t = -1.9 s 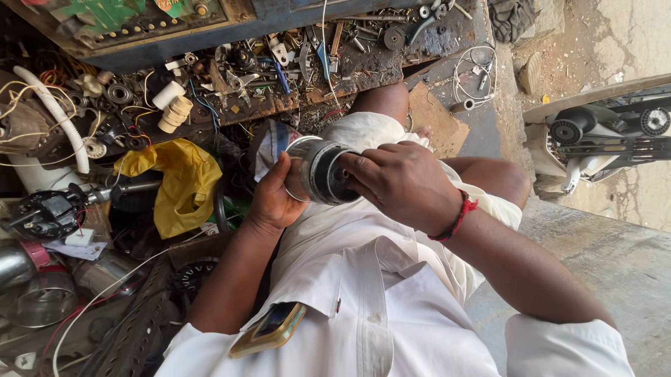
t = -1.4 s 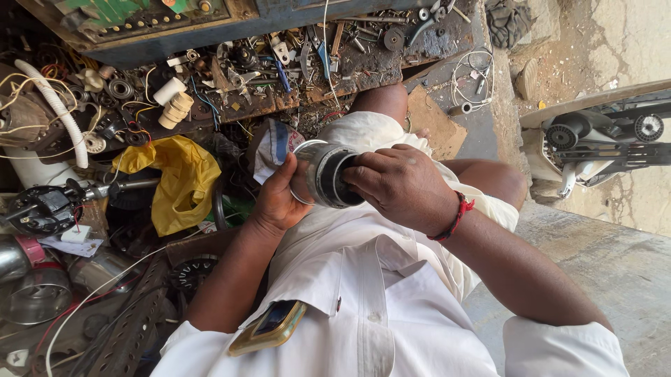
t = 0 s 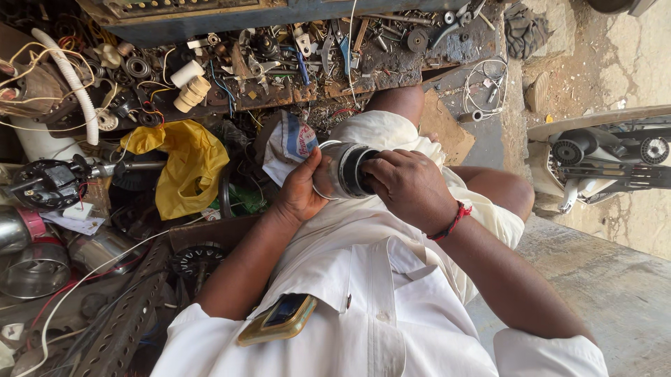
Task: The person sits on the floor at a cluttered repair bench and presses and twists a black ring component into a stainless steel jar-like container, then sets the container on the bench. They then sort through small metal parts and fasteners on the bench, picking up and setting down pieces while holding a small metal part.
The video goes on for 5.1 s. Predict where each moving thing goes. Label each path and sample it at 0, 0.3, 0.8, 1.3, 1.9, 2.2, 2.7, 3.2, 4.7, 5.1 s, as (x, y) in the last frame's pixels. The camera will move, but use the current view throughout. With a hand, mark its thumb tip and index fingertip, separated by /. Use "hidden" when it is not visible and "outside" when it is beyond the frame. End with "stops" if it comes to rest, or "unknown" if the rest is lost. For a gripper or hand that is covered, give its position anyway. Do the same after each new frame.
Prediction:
left hand: (314, 151)/(330, 156) (316, 153)/(337, 155) (321, 164)/(343, 160) (321, 163)/(342, 158) (322, 164)/(341, 158) (315, 163)/(339, 157) (312, 162)/(337, 158) (314, 163)/(339, 161) (321, 169)/(343, 166) (322, 170)/(344, 169)
right hand: (368, 183)/(368, 170) (369, 184)/(370, 173) (367, 188)/(371, 176) (366, 182)/(376, 177) (364, 183)/(377, 181) (364, 197)/(367, 174) (364, 192)/(354, 175) (367, 197)/(356, 183) (365, 197)/(378, 190) (373, 200)/(382, 193)

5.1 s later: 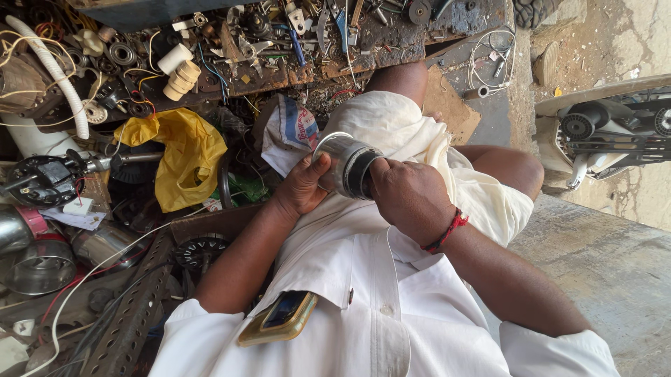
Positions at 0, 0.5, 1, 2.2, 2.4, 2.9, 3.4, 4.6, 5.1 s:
small round metal bushing: hidden hidden (382, 173) (399, 165) (403, 168) hidden hidden hidden hidden
left hand: (322, 156)/(345, 154) (326, 154)/(344, 151) (317, 153)/(340, 145) (314, 152)/(336, 143) (314, 155)/(336, 145) (313, 152)/(339, 147) (313, 151)/(337, 151) stops
right hand: (376, 185)/(385, 177) (368, 182)/(385, 181) (383, 184)/(386, 172) (401, 173)/(404, 161) (410, 174)/(411, 163) (377, 179)/(374, 172) (375, 180)/(378, 166) stops

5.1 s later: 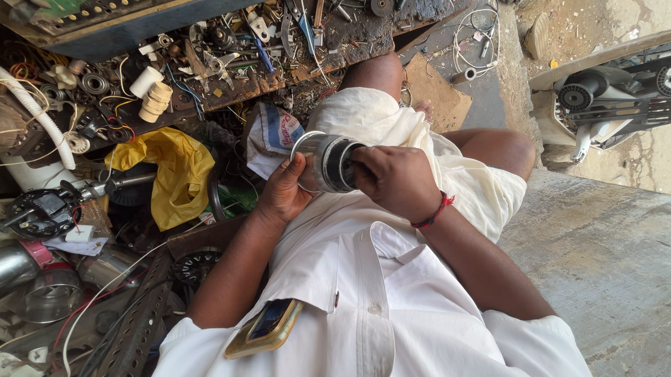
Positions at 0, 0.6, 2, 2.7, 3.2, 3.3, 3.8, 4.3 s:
stainless steel mixer jar with black base: (326, 162) (326, 158) (317, 12) (332, 14) stops
small round metal bushing: hidden (406, 163) (398, 113) (393, 112) (379, 117) (378, 119) (370, 125) (362, 135)
small dark metal ring bushing: hidden hidden (403, 145) (395, 142) (372, 142) (356, 129) (344, 128) (353, 135)
left hand: (296, 154)/(318, 150) (292, 152)/(311, 140) (346, 61)/(335, 36) (392, 147)/(394, 126) (376, 150)/(374, 134) (356, 136)/(358, 125) (336, 130)/(347, 124) (344, 137)/(357, 132)
right hand: (360, 173)/(358, 160) (420, 158)/(408, 156) (469, 103)/(406, 74) (455, 103)/(401, 76) (401, 111)/(373, 91) (386, 128)/(373, 100) (375, 133)/(378, 97) (368, 145)/(372, 102)

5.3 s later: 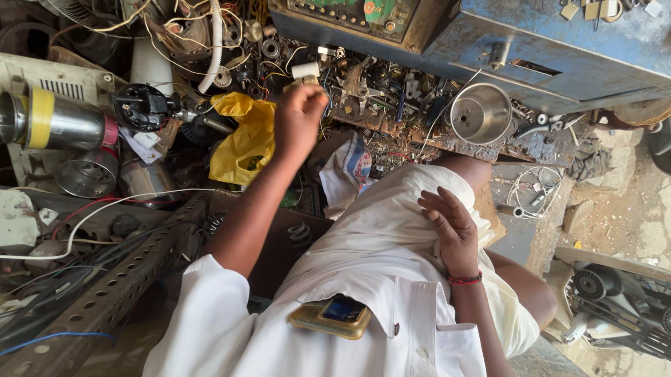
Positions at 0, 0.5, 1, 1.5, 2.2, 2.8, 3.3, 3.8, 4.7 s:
left hand: (326, 96)/(321, 90) (308, 49)/(304, 41) (285, 38)/(280, 29) (290, 81)/(285, 72) (281, 47)/(279, 45) (288, 60)/(280, 51) (364, 177)/(368, 178) (377, 196)/(381, 201) (389, 208)/(386, 199)
right hand: (434, 213)/(438, 189) (433, 211)/(433, 193) (434, 210)/(433, 194) (435, 210)/(434, 193) (433, 210)/(432, 194) (433, 209)/(432, 194) (405, 207)/(408, 189) (386, 210)/(389, 197) (387, 210)/(393, 203)

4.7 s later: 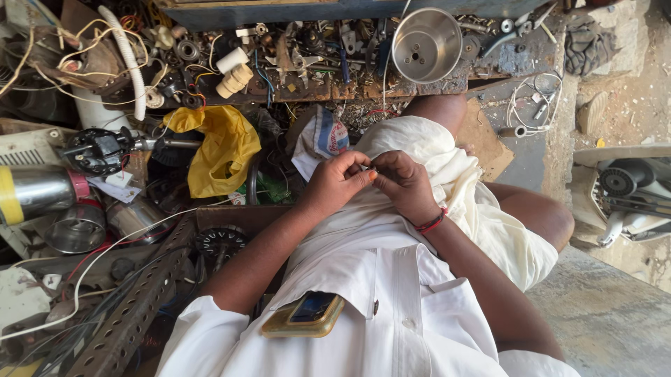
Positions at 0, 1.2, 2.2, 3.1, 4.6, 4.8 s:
stainless steel mixer jar with black base: (427, 46) (427, 46) (427, 46) (429, 49) (495, 92) (495, 89)
left hand: (373, 175)/(368, 166) (287, 116)/(288, 112) (323, 104)/(328, 112) (321, 124)/(327, 130) (425, 54)/(431, 41) (427, 52)/(431, 41)
right hand: (372, 177)/(376, 167) (392, 165)/(389, 150) (394, 162)/(390, 150) (424, 87)/(433, 82) (482, 126)/(489, 125) (479, 124)/(483, 125)

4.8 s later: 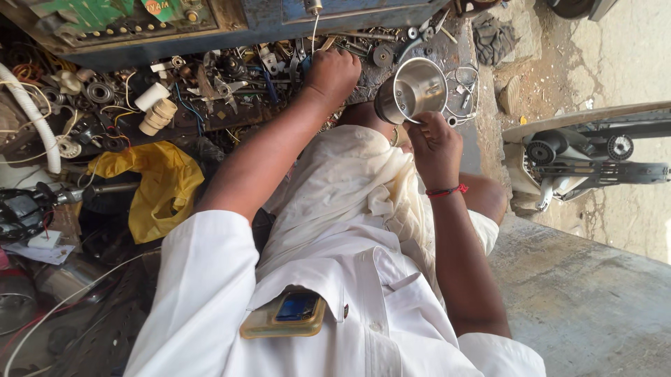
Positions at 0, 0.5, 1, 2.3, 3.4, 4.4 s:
stainless steel mixer jar with black base: (414, 91) (362, 49) stops
short steel shaft: hidden (304, 120) (328, 143) (326, 157) (340, 158) (339, 155)
left hand: (351, 63)/(352, 53) (304, 120)/(305, 120) (317, 137)/(322, 138) (325, 157)/(336, 130) (287, 138)/(286, 135) (288, 135)/(289, 133)
right hand: (409, 124)/(413, 123) (359, 81)/(368, 74) (332, 153)/(331, 137) (331, 175)/(339, 158) (349, 171)/(353, 160) (348, 162)/(348, 150)

